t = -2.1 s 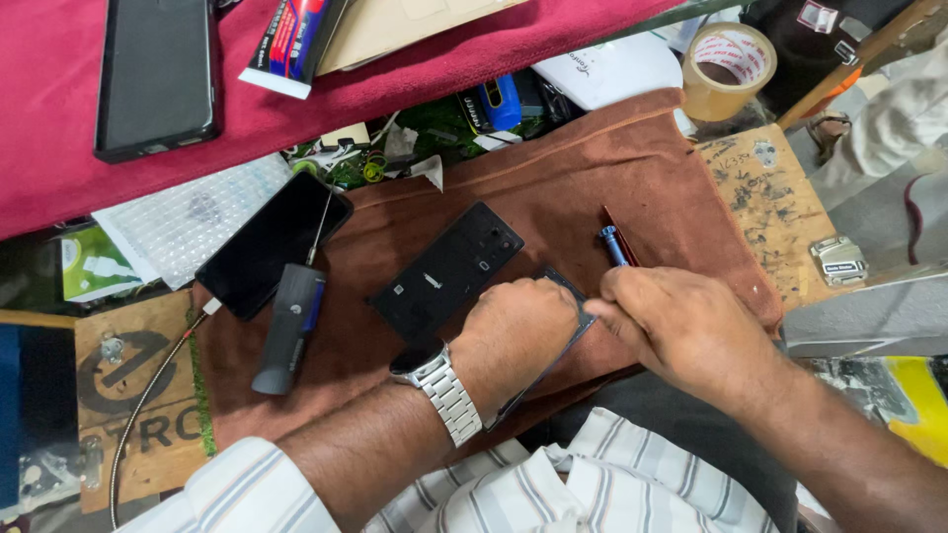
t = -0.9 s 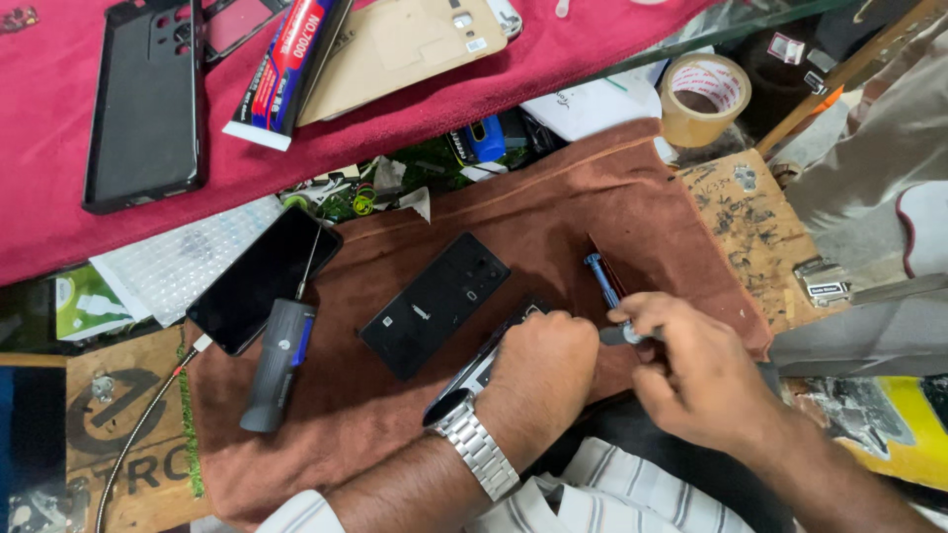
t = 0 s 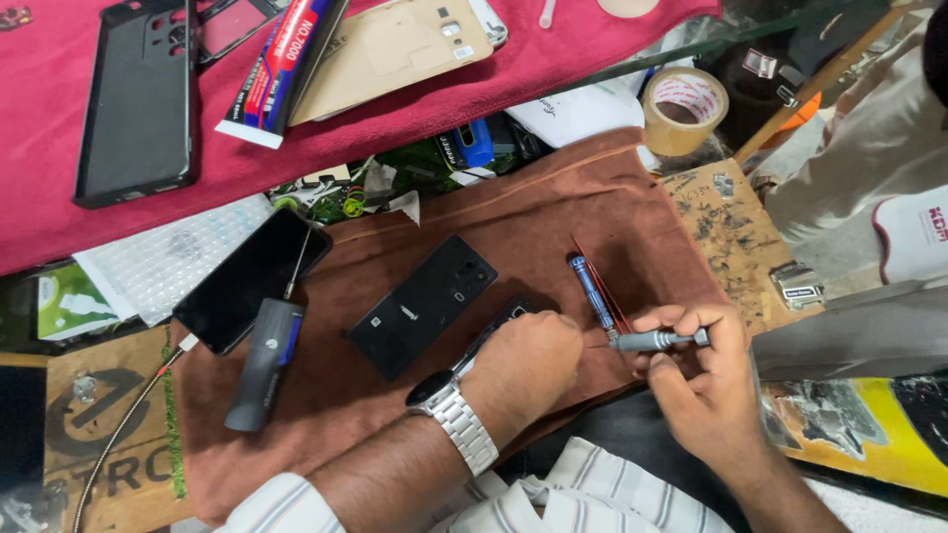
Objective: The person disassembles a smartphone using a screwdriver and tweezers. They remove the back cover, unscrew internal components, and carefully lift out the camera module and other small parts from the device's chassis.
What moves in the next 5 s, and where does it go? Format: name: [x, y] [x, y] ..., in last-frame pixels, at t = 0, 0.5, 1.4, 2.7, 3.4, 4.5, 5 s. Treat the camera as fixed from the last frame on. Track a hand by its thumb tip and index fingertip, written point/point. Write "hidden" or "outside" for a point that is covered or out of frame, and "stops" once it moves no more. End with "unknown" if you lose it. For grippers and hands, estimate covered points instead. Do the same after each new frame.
gray precision screwdriver: [652, 342] [650, 340] [638, 336] [619, 329] hidden [565, 327] [620, 309]
left hand: [563, 358]/[557, 355] [552, 363]/[553, 360] [436, 289]/[428, 277] [520, 347]/[512, 347] [525, 351]/[515, 341] [527, 349]/[525, 340] [543, 337]/[542, 338]
right hand: [659, 360]/[681, 329] [654, 355]/[677, 329] [652, 346]/[678, 316] [614, 336]/[646, 316] [545, 328]/[571, 318] [592, 352]/[561, 311] [634, 336]/[636, 298]

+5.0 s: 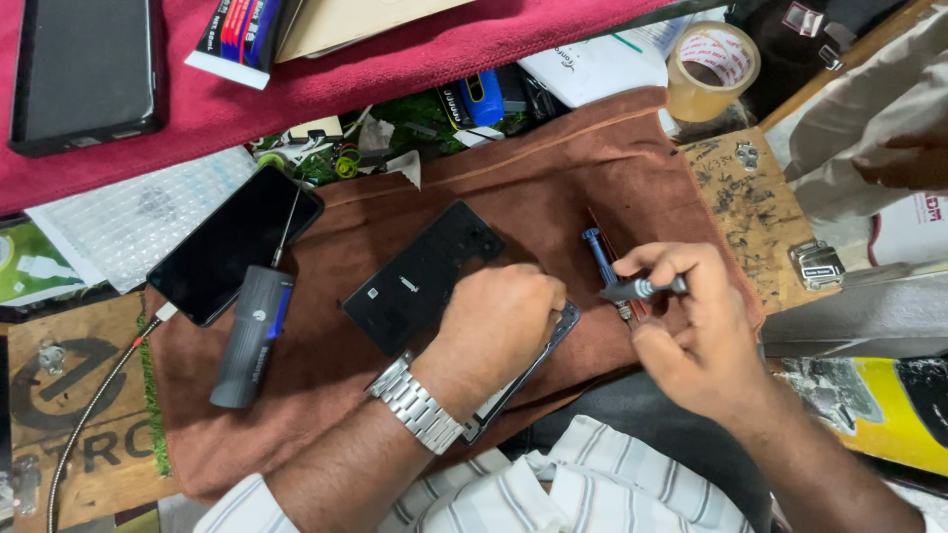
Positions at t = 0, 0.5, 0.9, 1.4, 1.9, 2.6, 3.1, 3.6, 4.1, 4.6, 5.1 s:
gray precision screwdriver: [637, 290] [730, 291] [639, 315] [557, 326] [511, 313] [619, 290] [595, 275] [570, 275] [543, 276] [557, 272] [563, 254]
left hand: [547, 317]/[546, 317] [563, 313]/[556, 311] [526, 278]/[510, 272] [401, 271]/[393, 248] [495, 332]/[488, 307] [524, 329]/[517, 327] [527, 328]/[522, 331] [536, 343]/[519, 326] [424, 292]/[422, 267] [441, 273]/[432, 272] [539, 297]/[534, 287]
right hand: [648, 319]/[657, 280] [759, 286]/[775, 278] [625, 327]/[661, 312] [576, 334]/[599, 315] [567, 345]/[543, 297] [627, 319]/[643, 282] [586, 293]/[606, 273] [547, 285]/[563, 268] [555, 294]/[564, 269] [573, 293]/[579, 269] [598, 280]/[609, 249]

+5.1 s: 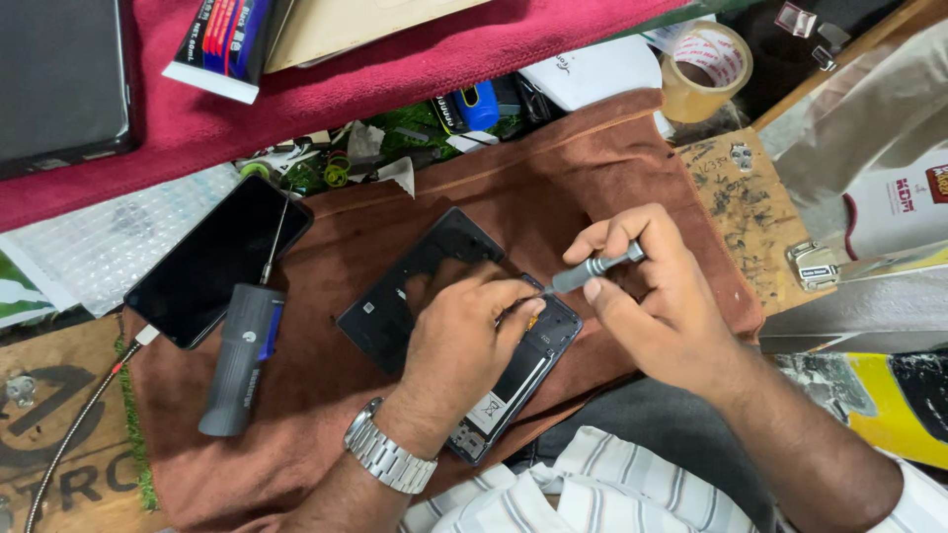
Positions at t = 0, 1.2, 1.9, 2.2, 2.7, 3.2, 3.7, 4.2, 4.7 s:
gray precision screwdriver: [590, 271] hidden [502, 271] [505, 277] [585, 276] [571, 297] [571, 297] hidden hidden
opened blue smartphone: [512, 370] [512, 370] [512, 370] [512, 370] [512, 370] [527, 353] [511, 336] [583, 318] [608, 326]
red tweezers: [600, 257] [600, 257] [600, 257] [600, 257] [600, 257] [600, 257] [600, 257] [699, 244] hidden
black motherboard cover with orange flex cable: [542, 329] [542, 329] [542, 329] [542, 329] [542, 329] [542, 329] [525, 298] [576, 259] [605, 269]
left hand: [540, 306]/[534, 295] [456, 310]/[445, 288] [517, 363]/[489, 319] [513, 353]/[489, 309] [477, 308]/[467, 301] [544, 427]/[502, 314] [537, 399]/[475, 286] [563, 389]/[567, 242] [591, 410]/[583, 240]
right hand: [601, 288]/[613, 257] [534, 273]/[547, 255] [543, 277]/[550, 243] [576, 291]/[564, 251] [614, 282]/[637, 269] [653, 277]/[663, 257] [641, 303]/[655, 286] [715, 270]/[721, 263] [777, 314]/[905, 180]

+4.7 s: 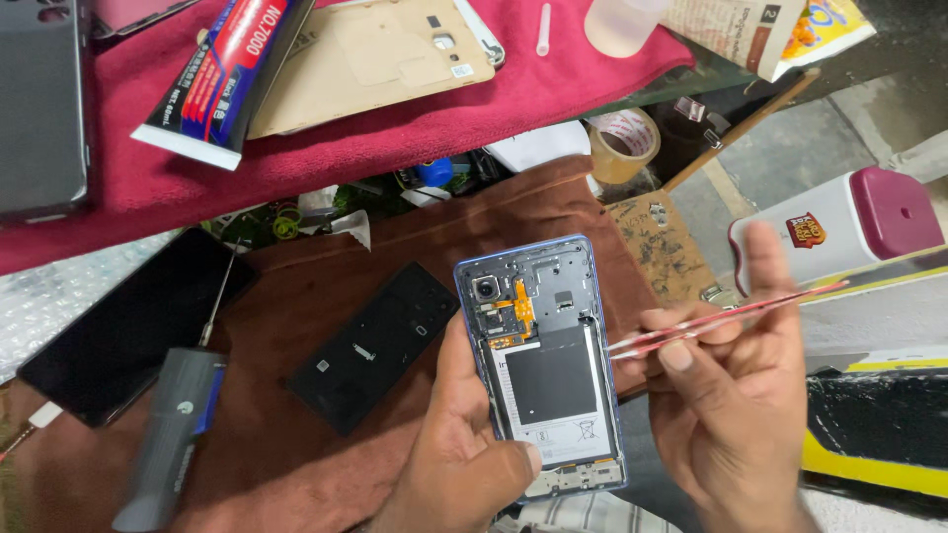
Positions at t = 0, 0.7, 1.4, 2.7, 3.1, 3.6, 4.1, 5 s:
opened blue smartphone: [541, 370] [536, 369] [522, 366] [507, 375] [502, 375] [502, 371] [518, 372] [509, 369]
red tweezers: [723, 318] [717, 327] [648, 372] [609, 382] [601, 384] [604, 378] [614, 374] [600, 378]
black motherboard cover with orange flex cable: [533, 315] [528, 314] [517, 308] [504, 312] [501, 315] [498, 313] [512, 311] [498, 304]
left hand: [531, 456]/[512, 290] [523, 456]/[498, 290] [516, 447]/[491, 291] [483, 372]/[487, 301] [478, 370]/[486, 306] [501, 406]/[481, 295] [536, 429]/[463, 276] [529, 418]/[452, 278]
right hand: [677, 351]/[755, 235] [639, 359]/[700, 304] [633, 381]/[622, 357] [634, 368]/[617, 374] [621, 367]/[595, 383] [618, 362]/[594, 374] [633, 347]/[611, 368] [617, 369]/[594, 375]

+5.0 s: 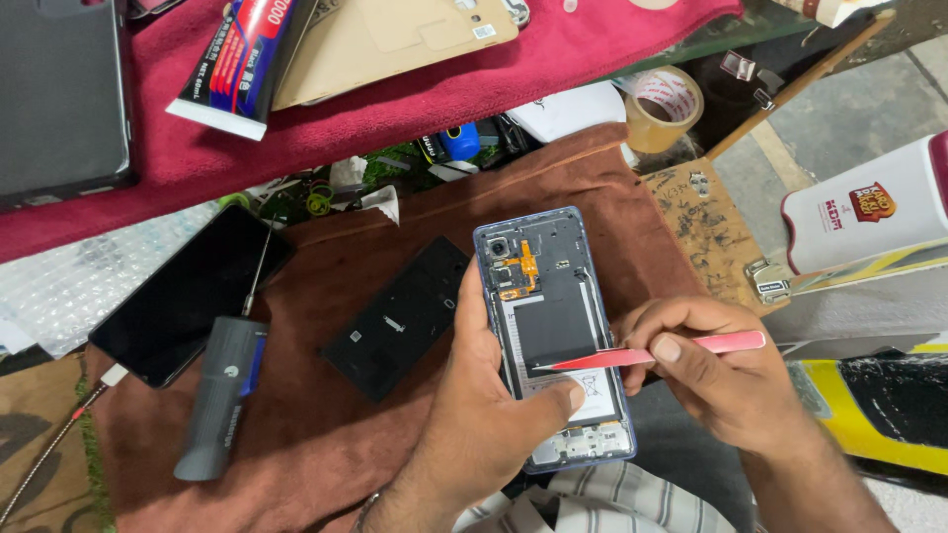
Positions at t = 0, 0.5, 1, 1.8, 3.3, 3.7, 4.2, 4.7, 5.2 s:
opened blue smartphone: [554, 341] [550, 336] [557, 342] [550, 332] [585, 389] [586, 387] [583, 394] stops
red tweezers: [649, 354] [673, 351] [649, 360] [630, 357] [804, 373] [816, 398] [813, 384] [811, 380] [743, 347]
black motherboard cover with orange flex cable: [541, 278] [538, 274] [550, 280] [544, 276] [586, 312] [584, 322] [583, 333] [583, 332] [583, 344]
left hand: [574, 391]/[495, 249] [571, 389]/[483, 248] [578, 400]/[494, 247] [568, 385]/[490, 242] [608, 358]/[521, 249] [608, 364]/[520, 254] [594, 382]/[594, 365] [591, 383]/[586, 367] [596, 384]/[521, 253]
right hand: [668, 346]/[641, 352] [697, 333]/[664, 337] [669, 350]/[643, 354] [654, 339]/[627, 347] [744, 374]/[781, 350] [737, 379]/[784, 360] [753, 395]/[777, 369] [756, 389]/[771, 360] [744, 348]/[732, 332]

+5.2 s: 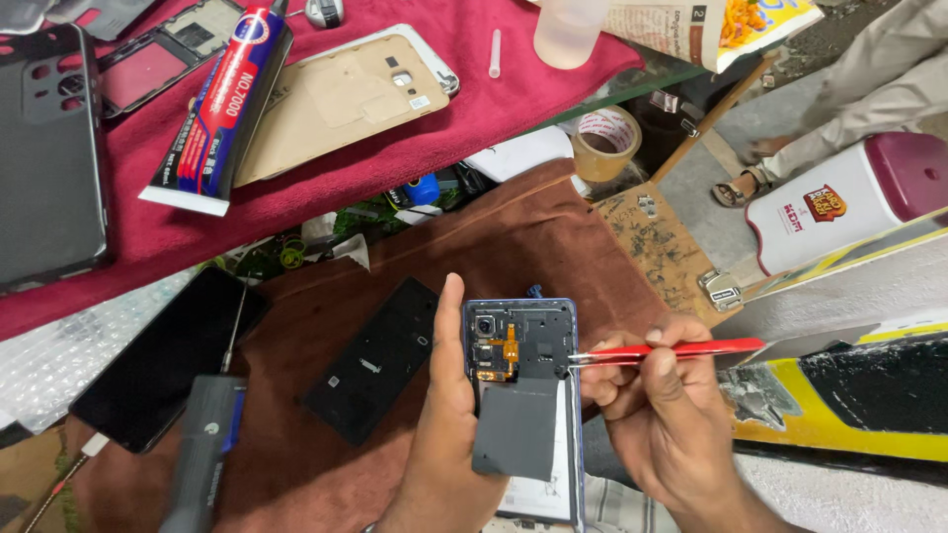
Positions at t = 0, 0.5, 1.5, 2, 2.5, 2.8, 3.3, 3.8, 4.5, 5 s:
opened blue smartphone: [524, 420] [506, 411] [537, 406] [531, 407] [543, 417] [528, 408] [506, 390] [468, 386] [474, 399] [457, 383]
red tweezers: [667, 352] [680, 340] [660, 346] [646, 369] [641, 307] [690, 315] [654, 375] [695, 363] [650, 242] [558, 307]
black motherboard cover with orange flex cable: [520, 367] [503, 366] [548, 403] [544, 401] [558, 417] [545, 406] [540, 405] [579, 414] [594, 278] [584, 265]
left hand: [535, 404]/[455, 288] [524, 390]/[447, 288] [547, 423]/[516, 314] [531, 425]/[510, 318] [542, 441]/[534, 336] [533, 426]/[508, 315] [495, 406]/[499, 307] [487, 372]/[456, 312] [495, 374]/[476, 325] [465, 359]/[449, 320]
right hand: [666, 354]/[656, 340] [674, 344]/[668, 343] [650, 361]/[646, 334] [621, 388]/[620, 364] [629, 312]/[623, 301] [652, 309]/[635, 298] [576, 397]/[590, 367] [621, 388]/[625, 364] [619, 250]/[614, 244] [570, 325]/[577, 284]

